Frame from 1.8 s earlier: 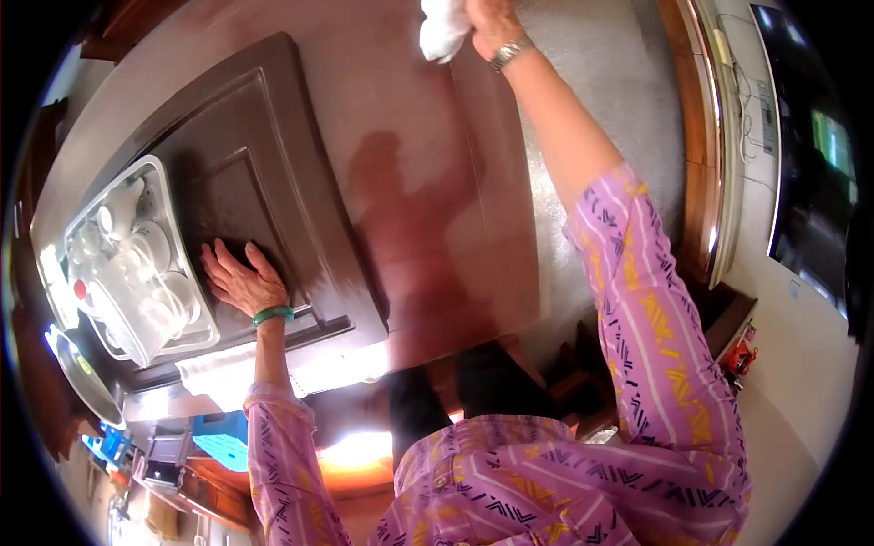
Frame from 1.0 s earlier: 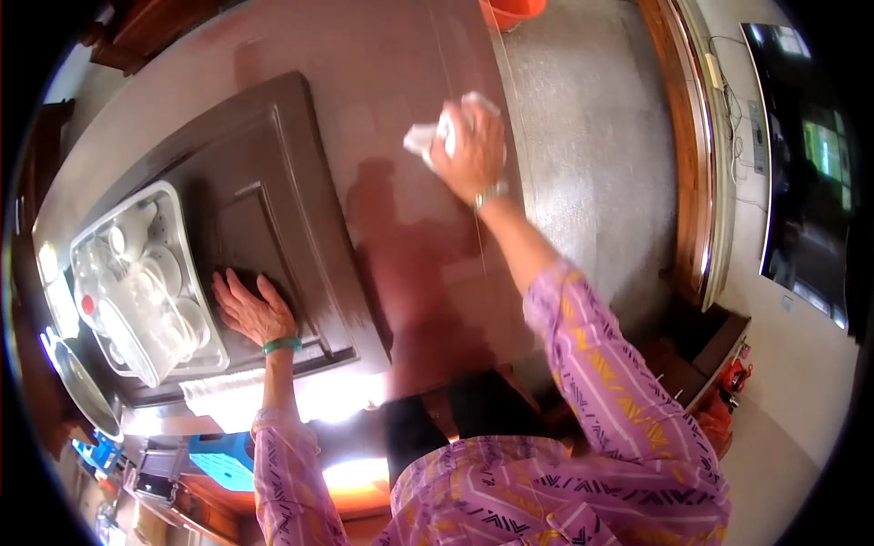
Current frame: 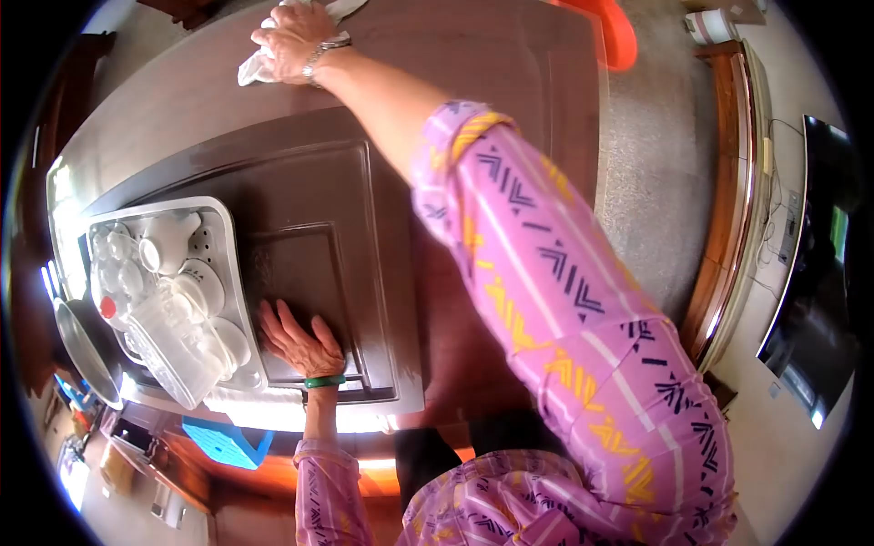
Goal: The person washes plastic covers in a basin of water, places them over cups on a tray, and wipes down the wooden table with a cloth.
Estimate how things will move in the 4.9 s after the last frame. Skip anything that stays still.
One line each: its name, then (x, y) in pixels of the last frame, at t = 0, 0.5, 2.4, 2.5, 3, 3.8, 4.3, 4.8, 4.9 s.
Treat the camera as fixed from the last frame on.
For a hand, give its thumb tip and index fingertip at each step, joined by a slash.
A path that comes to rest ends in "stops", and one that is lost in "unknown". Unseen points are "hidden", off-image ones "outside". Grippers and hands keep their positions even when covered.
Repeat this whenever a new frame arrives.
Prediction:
white wiping cloth: (280, 44) (567, 65) hidden hidden (445, 416) (386, 376) (368, 387) (343, 401) (382, 403)
left hand: (315, 317)/(278, 300) (316, 317)/(279, 301) (323, 314)/(285, 302) (322, 314)/(285, 302) (315, 316)/(288, 309) (294, 321)/(277, 320) (298, 319)/(276, 313) (284, 410)/(278, 398) (286, 405)/(282, 402)
right hand: (268, 62)/(266, 40) (561, 64)/(569, 45) (429, 264)/(425, 242) (430, 283)/(427, 263) (435, 422)/(438, 412) (380, 383)/(365, 376) (367, 388)/(354, 382) (336, 412)/(324, 408) (383, 403)/(368, 405)

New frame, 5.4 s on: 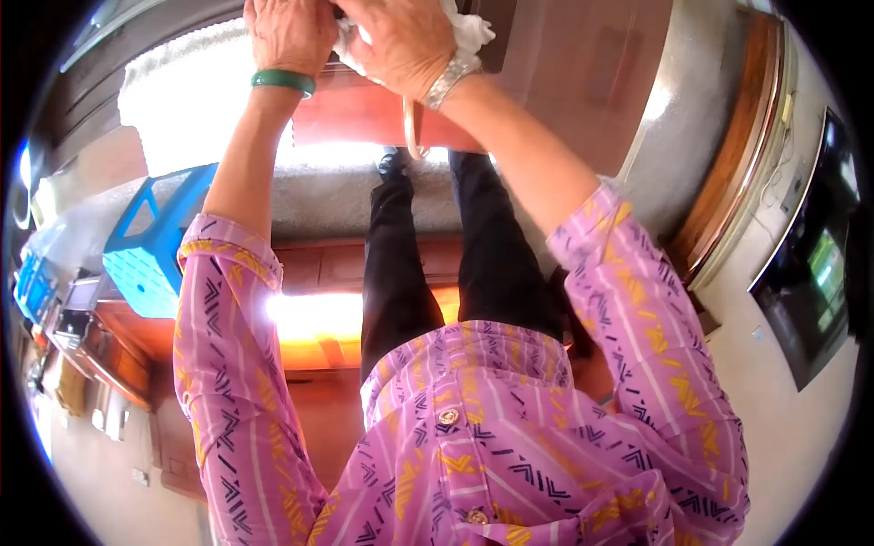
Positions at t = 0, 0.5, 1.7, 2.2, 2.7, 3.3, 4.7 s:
white wiping cloth: (417, 34) (498, 116) (536, 95) (547, 99) (556, 103) (592, 151) (547, 140)
right hand: (354, 32)/outside (482, 122)/(520, 86) (540, 101)/(563, 71) unknown

